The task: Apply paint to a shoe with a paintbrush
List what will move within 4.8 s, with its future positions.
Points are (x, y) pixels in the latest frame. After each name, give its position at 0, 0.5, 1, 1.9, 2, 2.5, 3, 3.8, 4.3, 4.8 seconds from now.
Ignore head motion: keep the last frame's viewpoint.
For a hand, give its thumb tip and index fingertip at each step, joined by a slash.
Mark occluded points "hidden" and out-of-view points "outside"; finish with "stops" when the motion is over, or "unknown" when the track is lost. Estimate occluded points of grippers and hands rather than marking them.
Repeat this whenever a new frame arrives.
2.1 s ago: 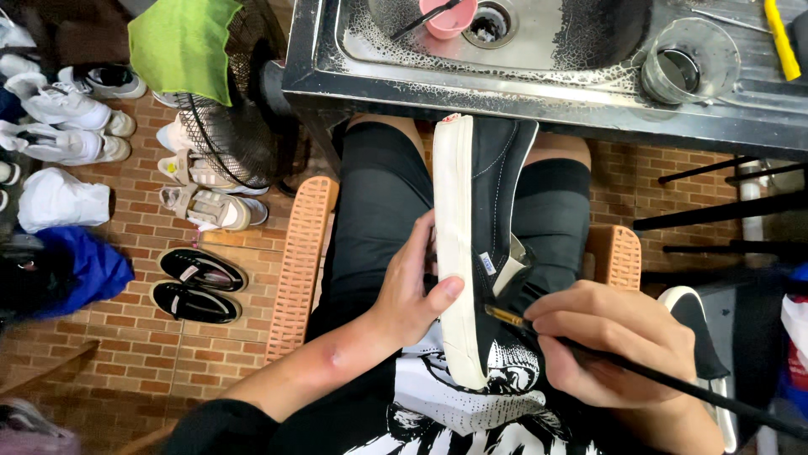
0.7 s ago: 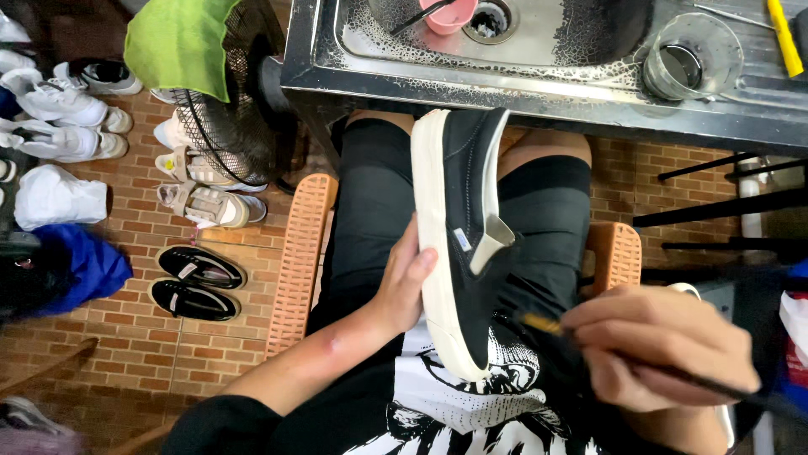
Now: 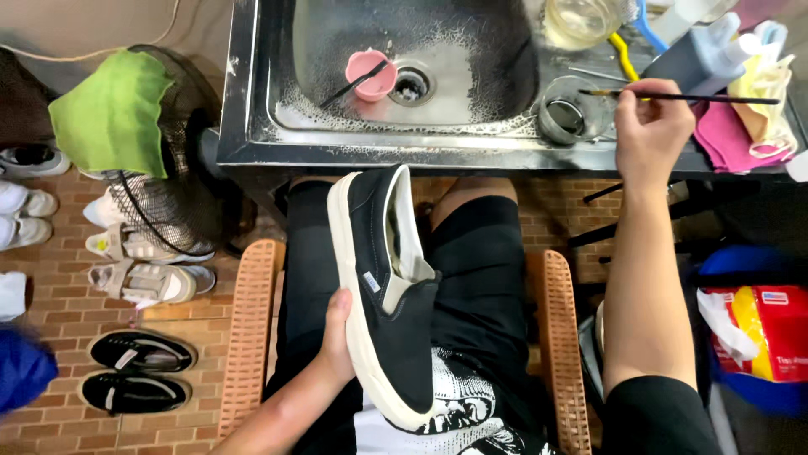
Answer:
black slip-on shoe with white sole: (386, 296) (384, 295) (394, 300) (418, 287) (421, 290) (413, 294) stops
long black paintbrush with gold ferrule: (679, 97) (673, 96) (669, 110) (565, 316) (553, 331) (528, 325) (531, 315) (537, 349) (532, 349) (534, 358)
left hand: (347, 290)/(384, 279) (346, 284)/(379, 283) (355, 282)/(390, 284) (380, 291)/(382, 284) (384, 293)/(389, 272) (372, 276)/(395, 297) (373, 277)/(401, 289) (373, 280)/(407, 263) stops
right hand: (633, 94)/(631, 92) (621, 101)/(613, 106) (625, 108)/(621, 111) (514, 302)/(517, 293) (486, 323)/(486, 310) (445, 329)/(446, 324) (454, 309)/(454, 303) (447, 336)/(449, 327) (445, 343)/(446, 337) (443, 359)/(443, 356)

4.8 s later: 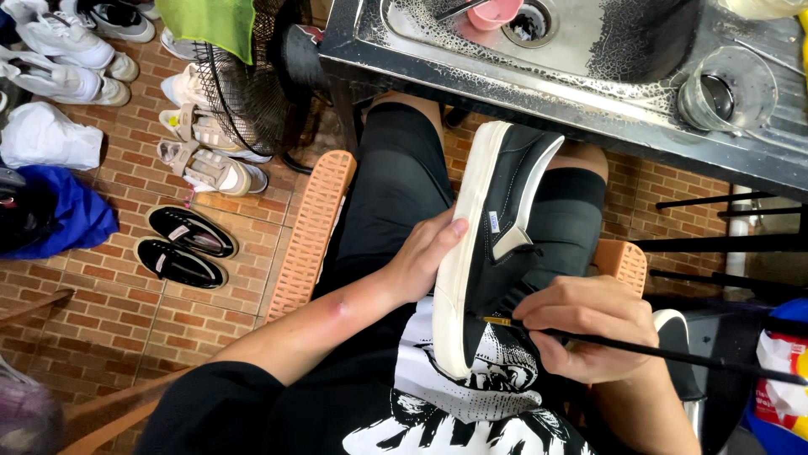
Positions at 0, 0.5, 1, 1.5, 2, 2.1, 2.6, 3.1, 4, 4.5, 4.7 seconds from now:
black slip-on shoe with white sole: (492, 246) (492, 245) (492, 245) (492, 245) (491, 246) (490, 246) (484, 243) (411, 198) (400, 184) (403, 176) (407, 177)
long black paintbrush with gold ferrule: (644, 350) (637, 346) (644, 343) (636, 358) (645, 352) (640, 360) (655, 376) (741, 252) outside outside (807, 187)
left hand: (462, 218)/(492, 208) (461, 218)/(492, 213) (460, 217)/(490, 216) (460, 219)/(491, 219) (460, 219)/(490, 219) (459, 217)/(489, 219) (450, 216)/(477, 229) (360, 207)/(400, 174) (340, 192)/(376, 151) (349, 189)/(381, 167) (348, 192)/(375, 170)
right hand: (531, 321)/(528, 319) (532, 319)/(530, 317) (534, 317)/(533, 311) (529, 331)/(527, 327) (531, 323)/(529, 319) (530, 327)/(528, 322) (567, 351)/(558, 343) (719, 222)/(720, 218) (791, 95)/(787, 94) outside (773, 165)/(771, 177)

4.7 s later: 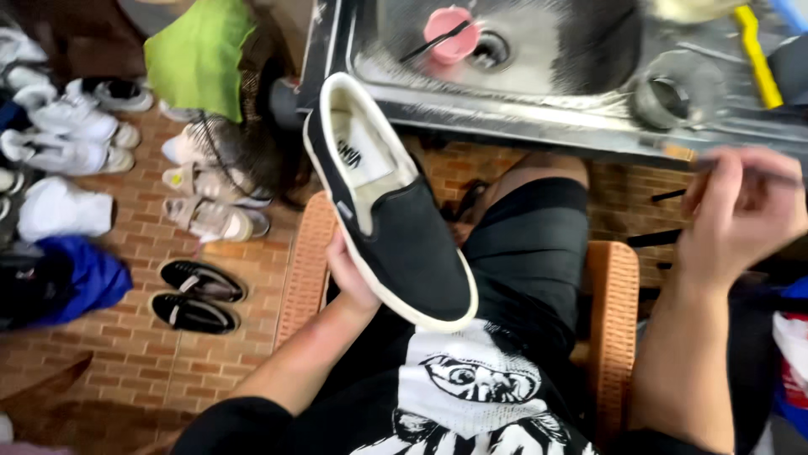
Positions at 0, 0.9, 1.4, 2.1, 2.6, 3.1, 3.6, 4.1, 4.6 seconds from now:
long black paintbrush with gold ferrule: (751, 171) (613, 317) (617, 335) (616, 321) (613, 331) (611, 344) (611, 359) (602, 374) (600, 371)
left hand: (336, 227)/(358, 204) (349, 233)/(368, 242) (349, 231)/(373, 239) (349, 233)/(375, 247) (349, 233)/(372, 245) (347, 230)/(374, 236) (350, 234)/(379, 242) (352, 235)/(381, 237) (351, 235)/(383, 235)
right hand: (717, 154)/(718, 165) (519, 316)/(519, 311) (520, 327)/(524, 321) (524, 307)/(527, 297) (523, 304)/(527, 295) (516, 312)/(519, 306) (515, 321)/(517, 314) (507, 335)/(512, 323) (505, 338)/(506, 331)

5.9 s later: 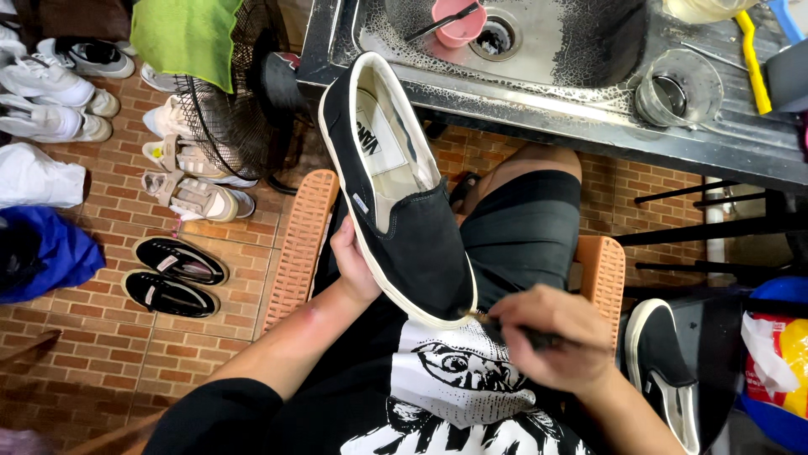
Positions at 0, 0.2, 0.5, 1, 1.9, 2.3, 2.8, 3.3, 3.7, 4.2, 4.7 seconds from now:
black slip-on shoe with white sole: (398, 195) (397, 195) (397, 195) (397, 197) (420, 296) (425, 284) (425, 251) (496, 300) (487, 311) (488, 299) (479, 287)
long black paintbrush with gold ferrule: (568, 344) (580, 345) (614, 303) outside outside (737, 130) (690, 164) (696, 337) (624, 383) (611, 377) (571, 365)
left hand: (349, 215)/(388, 200) (348, 216)/(385, 194) (346, 214)/(377, 192) (350, 213)/(383, 204) (430, 237)/(446, 257) (357, 227)/(410, 234) (342, 244)/(372, 210) (422, 278)/(462, 233) (392, 309)/(428, 249) (404, 298)/(428, 258) (405, 302)/(424, 250)
right hand: (501, 324)/(502, 314) (511, 306)/(515, 299) (514, 287)/(511, 280) (777, 90)/(770, 92) (762, 77)/(749, 89) (730, 121)/(729, 125) (667, 155)/(658, 161) (660, 317)/(660, 299) (563, 353)/(558, 338) (548, 355)/(546, 342) (496, 341)/(495, 328)

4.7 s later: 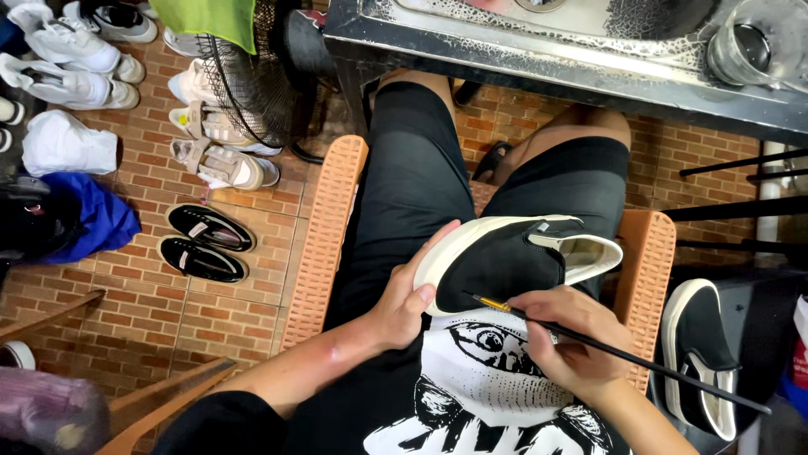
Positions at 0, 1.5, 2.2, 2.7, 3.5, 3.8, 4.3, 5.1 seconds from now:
black slip-on shoe with white sole: (515, 265) (514, 265) (513, 267) (513, 268) (509, 268) (512, 259) (536, 238) (547, 241)
long black paintbrush with gold ferrule: (616, 353) (607, 329) (628, 305) (620, 321) (615, 327) (804, 204) outside outside
left hand: (435, 280)/(455, 225) (437, 287)/(457, 227) (435, 291)/(457, 228) (437, 292)/(458, 229) (435, 290)/(454, 228) (429, 259)/(456, 208) (496, 160)/(529, 148) (537, 124)/(565, 134)
right hand: (532, 323)/(531, 310) (525, 294)/(527, 278) (554, 269)/(552, 257) (540, 289)/(540, 277) (533, 291)/(533, 279) (754, 177)/(729, 188) outside (754, 163)/(754, 163)

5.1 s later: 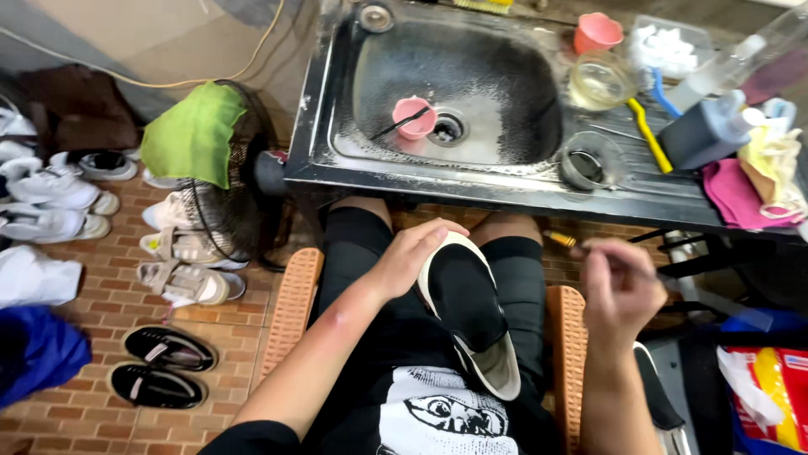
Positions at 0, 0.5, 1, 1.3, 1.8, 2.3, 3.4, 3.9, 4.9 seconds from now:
black slip-on shoe with white sole: (468, 313) (436, 322) (431, 328) (433, 328) (431, 328) (428, 327) (428, 329) (429, 333) (429, 339)
long black paintbrush with gold ferrule: (644, 276) (510, 322) (505, 343) (509, 355) (498, 344) (488, 347) (493, 338) (502, 344) (515, 322)
left hand: (443, 228)/(467, 233) (365, 287)/(411, 266) (367, 301)/(408, 276) (367, 300)/(412, 273) (366, 299)/(409, 273) (366, 301)/(407, 273) (367, 303)/(410, 276) (361, 309)/(406, 278) (357, 315)/(403, 279)
right hand: (590, 242)/(590, 242) (471, 310)/(471, 304) (466, 327)/(472, 324) (469, 337)/(469, 333) (462, 331)/(466, 327) (450, 333)/(451, 333) (454, 322)/(455, 322) (464, 324)/(463, 326) (480, 311)/(480, 316)

